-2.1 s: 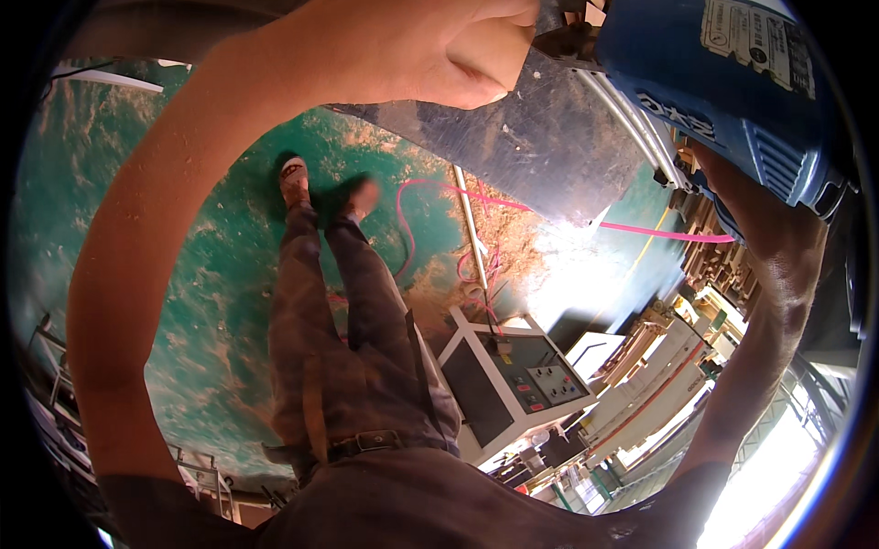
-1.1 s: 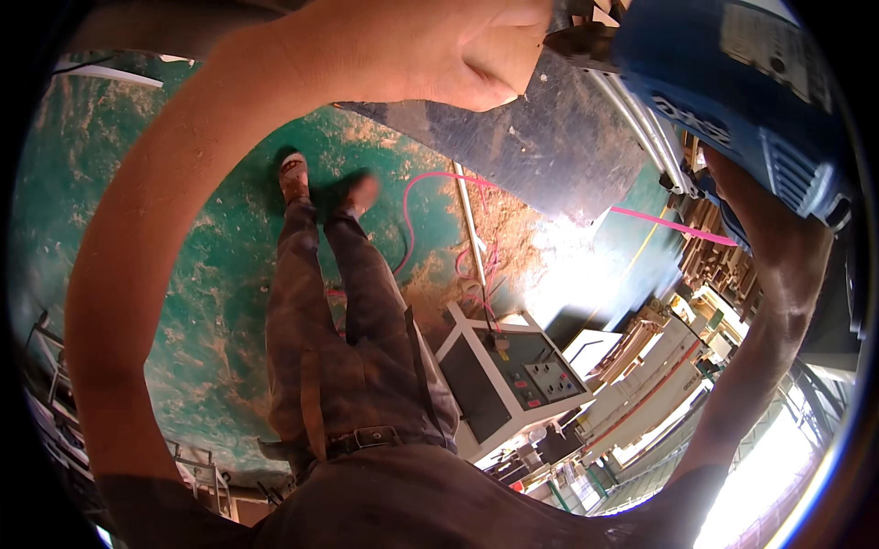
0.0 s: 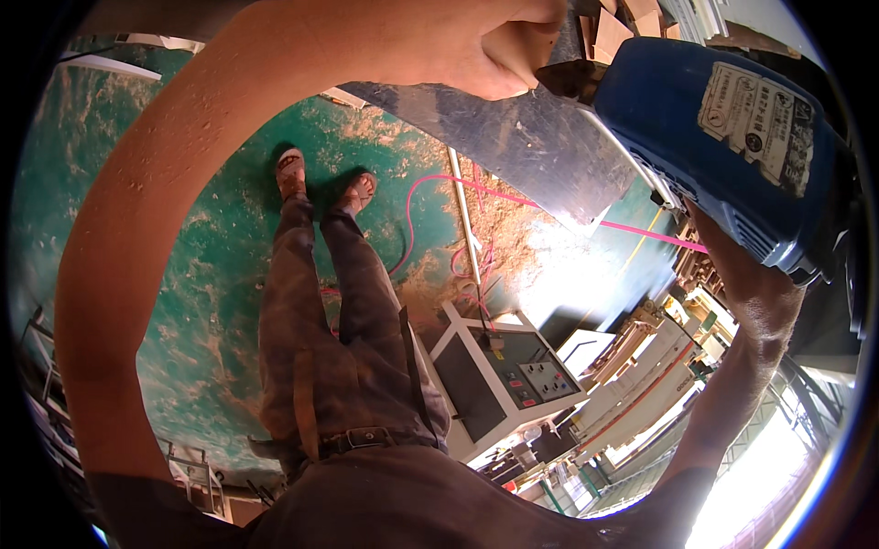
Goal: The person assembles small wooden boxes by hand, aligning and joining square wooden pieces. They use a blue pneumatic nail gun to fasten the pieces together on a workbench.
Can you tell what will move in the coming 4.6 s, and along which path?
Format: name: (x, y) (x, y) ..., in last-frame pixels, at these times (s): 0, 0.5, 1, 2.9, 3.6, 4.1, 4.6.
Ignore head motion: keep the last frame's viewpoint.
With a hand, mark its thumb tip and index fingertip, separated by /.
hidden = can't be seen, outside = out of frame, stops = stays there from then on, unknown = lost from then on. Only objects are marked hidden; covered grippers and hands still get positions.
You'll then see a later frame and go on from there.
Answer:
blue pneumatic nail gun: (717, 148) (732, 152) (630, 140) (626, 160) stops
small open wooden box: (522, 49) (520, 50) outside outside outside outside hidden
right hand: (708, 224)/(708, 188) (725, 219)/(734, 178) (623, 193)/(657, 155) outside (646, 81)/(653, 74) (640, 58)/(660, 42) outside

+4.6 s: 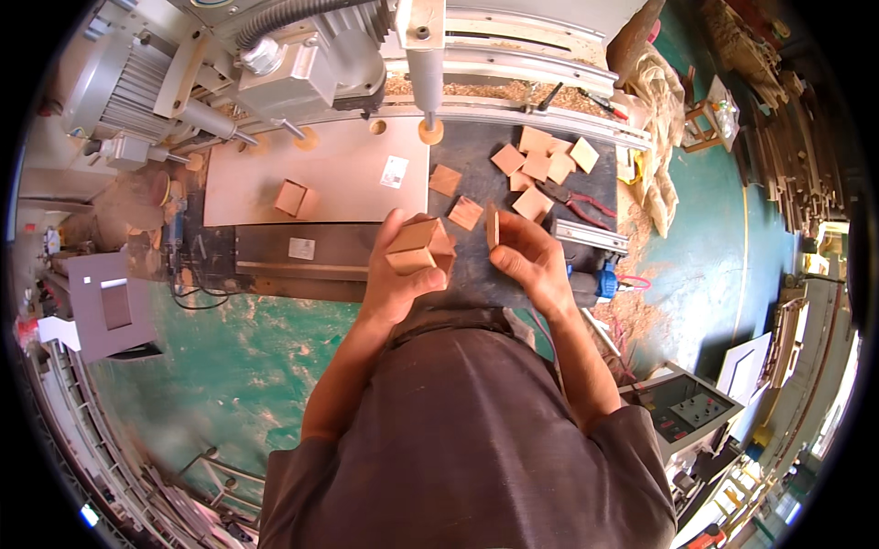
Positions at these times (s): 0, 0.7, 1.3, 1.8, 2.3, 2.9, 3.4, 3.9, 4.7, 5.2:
small open wooden box: (420, 247) (397, 268) (415, 277) (419, 290) (417, 302) (421, 312) (422, 305) (461, 282) (471, 266) (465, 263)
square wooden piece: (493, 228) (411, 269) (458, 278) (442, 296) (431, 304) (429, 315) (426, 306) (460, 286) (471, 268) (467, 266)
left hand: (443, 279)/(415, 210) (387, 284)/(397, 218) (386, 268)/(419, 239) (404, 278)/(444, 257) (418, 302)/(443, 251) (425, 310)/(448, 268) (419, 294)/(444, 262) (436, 286)/(433, 259) (462, 282)/(462, 265) (464, 280)/(454, 270)
right hand: (490, 256)/(494, 219) (413, 324)/(435, 257) (475, 268)/(463, 260) (450, 287)/(450, 272) (435, 337)/(447, 271) (444, 338)/(446, 287) (442, 331)/(445, 276) (465, 302)/(477, 265) (485, 279)/(480, 236) (494, 265)/(494, 259)

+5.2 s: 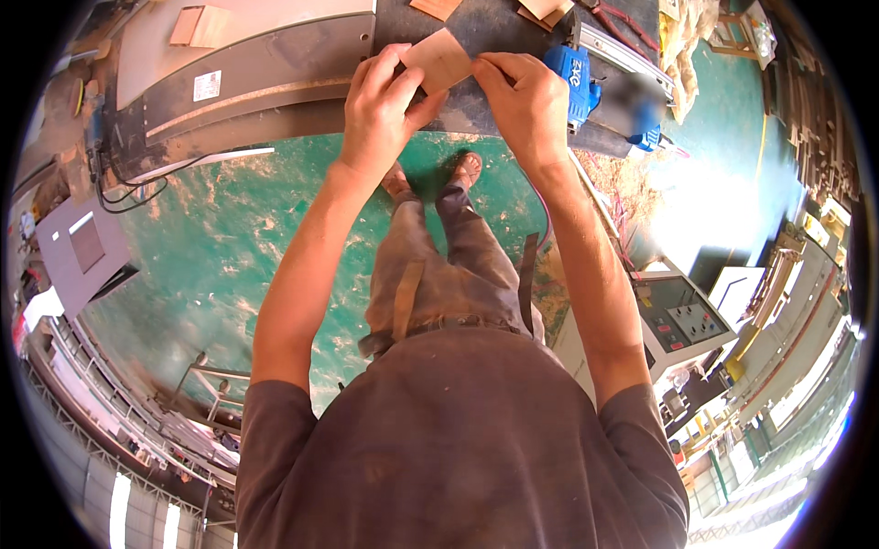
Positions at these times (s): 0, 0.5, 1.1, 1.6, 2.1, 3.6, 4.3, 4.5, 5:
blue pneumatic nail gun: (602, 93) (602, 93) (602, 93) (602, 93) (602, 93) (566, 100) (549, 97) stops
small open wooden box: (437, 66) (443, 67) (441, 66) (441, 61) (433, 65) (457, 61) (449, 62) stops
square wooden piece: (437, 62) (445, 56) (443, 55) (441, 51) (434, 59) (457, 56) (449, 58) stops
left hand: (436, 94)/(419, 76) (453, 88)/(435, 70) (451, 85)/(439, 75) (446, 84)/(437, 68) (438, 89)/(423, 66) (461, 88)/(441, 83) (458, 88)/(440, 79) (459, 100)/(441, 87) (455, 97)/(437, 87)
right hand: (484, 68)/(483, 61) (478, 66)/(480, 63) (470, 59)/(472, 59) (466, 69)/(475, 62) (465, 62)/(472, 58) (542, 134)/(560, 130) (527, 127)/(543, 120) stops

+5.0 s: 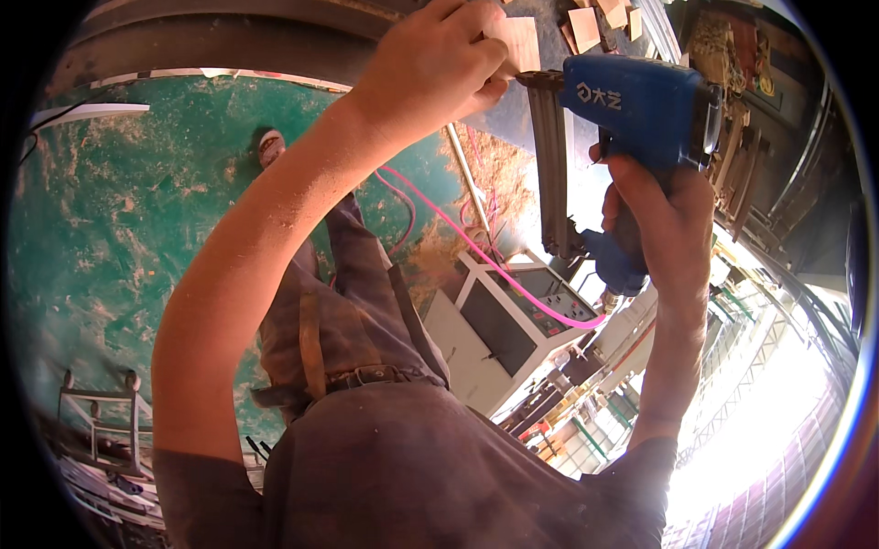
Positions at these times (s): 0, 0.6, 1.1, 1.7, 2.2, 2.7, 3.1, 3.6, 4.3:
blue pneumatic nail gun: (628, 143) (625, 147) (660, 173) (659, 285) (658, 287) (673, 216) (660, 185) (602, 130) (620, 143)
small open wooden box: (511, 48) (511, 51) (514, 52) (504, 45) (528, 52) (544, 61) (535, 52) (518, 50) (519, 53)
square wooden piece: (514, 44) (514, 47) (517, 49) (506, 43) (531, 48) (546, 59) (537, 50) (521, 49) (520, 50)
left hand: (494, 89)/(489, 71) (493, 88)/(493, 72) (488, 88)/(489, 68) (535, 78)/(494, 12) (518, 76)/(535, 23) (525, 89)/(532, 73) (522, 77)/(530, 56) (502, 73)/(511, 49) (504, 74)/(521, 51)
right hand: (616, 163)/(606, 159) (616, 163)/(600, 165) (644, 192)/(637, 175) (645, 295)/(643, 278) (638, 291)/(637, 282) (646, 231)/(642, 217) (629, 187)/(625, 188) (559, 146)/(603, 113) (537, 60)/(544, 33)

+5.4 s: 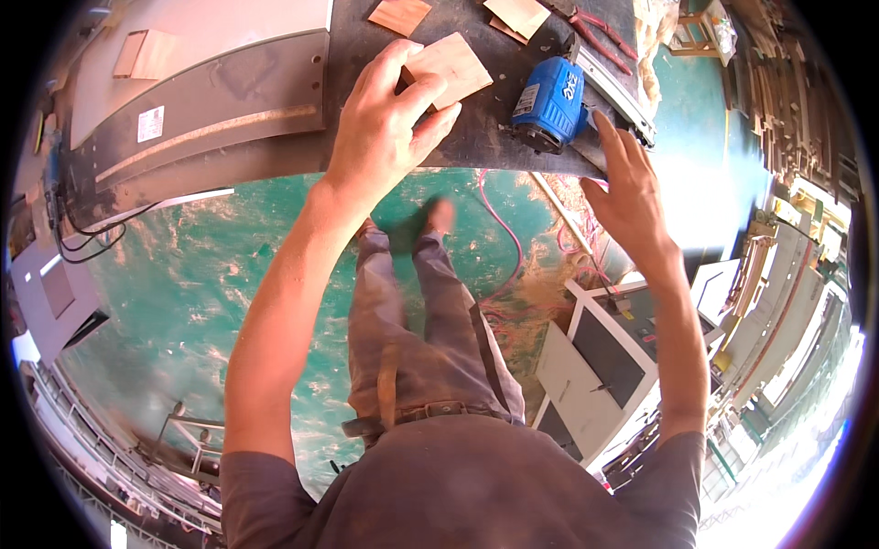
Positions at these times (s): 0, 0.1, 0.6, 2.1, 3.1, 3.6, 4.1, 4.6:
blue pneumatic nail gun: (570, 110) (567, 108) (482, 132) (398, 139) (714, 293) (706, 305) (696, 312) (699, 345)
small open wooden box: (448, 73) (449, 72) (455, 72) (452, 70) (410, 59) (383, 65) (410, 74) (419, 57)
square wooden piece: (449, 70) (450, 69) (455, 68) (452, 64) hidden hidden hidden (419, 55)
left hand: (448, 107)/(436, 83) (449, 106)/(438, 81) (457, 104)/(447, 84) (463, 113)/(450, 93) (314, 58)/(393, 34) (302, 63)/(399, 42) (336, 78)/(392, 63) (426, 103)/(408, 59)
right hand: (595, 171)/(602, 109) (586, 158)/(590, 97) (615, 168)/(627, 163) (562, 147)/(592, 149) (684, 289)/(679, 278) (677, 296)/(672, 298) (667, 300)/(659, 297) (661, 325)/(656, 319)

